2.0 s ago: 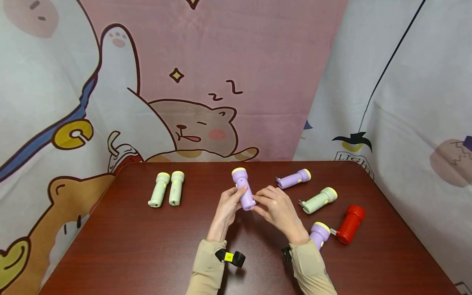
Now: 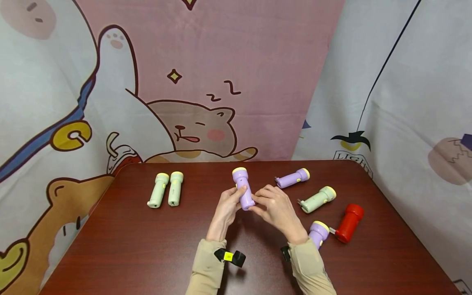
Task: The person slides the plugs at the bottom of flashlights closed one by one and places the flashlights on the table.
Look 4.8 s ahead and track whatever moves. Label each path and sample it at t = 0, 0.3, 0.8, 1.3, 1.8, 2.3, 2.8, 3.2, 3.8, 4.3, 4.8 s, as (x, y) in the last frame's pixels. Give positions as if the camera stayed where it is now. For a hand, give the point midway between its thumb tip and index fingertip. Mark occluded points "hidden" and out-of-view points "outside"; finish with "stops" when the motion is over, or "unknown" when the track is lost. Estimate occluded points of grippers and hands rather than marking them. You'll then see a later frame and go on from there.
purple flashlight with yellow rim: (244, 189) (244, 188) (245, 190) (243, 187) (241, 187) (229, 186) (201, 185) (193, 187) stops
left hand: (250, 188) (251, 188) (252, 189) (250, 187) (247, 185) (233, 185) (205, 184) (195, 188) (193, 189) (218, 177) (286, 207)

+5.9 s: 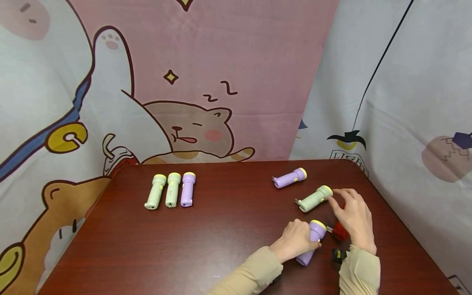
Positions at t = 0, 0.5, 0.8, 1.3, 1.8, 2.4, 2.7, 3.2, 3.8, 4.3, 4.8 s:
purple flashlight with yellow rim: (310, 243) (305, 237) (296, 229) (280, 209) (265, 194) (248, 190) (242, 188) stops
left hand: (317, 244) (311, 238) (302, 229) (286, 206) (269, 192) (250, 186) (244, 184) stops
right hand: (335, 196) (332, 196) (324, 194) (308, 191) (287, 190) (265, 195) (260, 197) (254, 201) stops

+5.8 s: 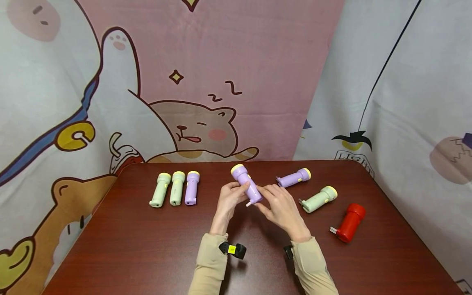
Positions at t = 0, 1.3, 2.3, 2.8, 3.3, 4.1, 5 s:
purple flashlight with yellow rim: (246, 184) (246, 185) (247, 186) (246, 187) (241, 188) (213, 187) (208, 188)
left hand: (249, 184) (249, 185) (249, 186) (249, 187) (243, 187) (214, 187) (209, 187)
right hand: (259, 197) (259, 197) (261, 195) (260, 197) (259, 198) (277, 191) (283, 190)

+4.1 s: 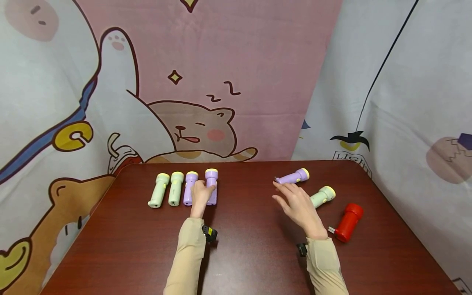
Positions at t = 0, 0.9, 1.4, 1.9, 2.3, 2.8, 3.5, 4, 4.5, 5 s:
purple flashlight with yellow rim: (293, 178) (293, 178) (293, 178) (293, 178) (293, 178) (294, 178) (293, 175) (284, 172) (275, 174) (262, 176)
left hand: (213, 187) (207, 187) (223, 172) (276, 169) (294, 175) (294, 182) (294, 179) (285, 174) (276, 176) (262, 178)
right hand: (275, 191) (282, 190) (308, 187) (323, 188) (326, 189) (325, 189) (312, 188) (297, 188) (286, 188) (273, 192)

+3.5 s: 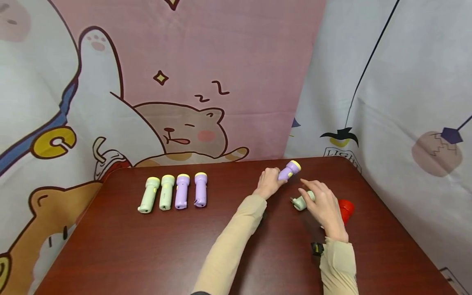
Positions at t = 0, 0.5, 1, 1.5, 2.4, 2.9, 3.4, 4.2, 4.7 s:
purple flashlight with yellow rim: (285, 175) (275, 171) (265, 175) (253, 177) (239, 179) stops
left hand: (286, 178) (276, 173) (267, 175) (254, 178) (241, 180) stops
right hand: (304, 186) (289, 187) (278, 187) (265, 192) (250, 196) stops

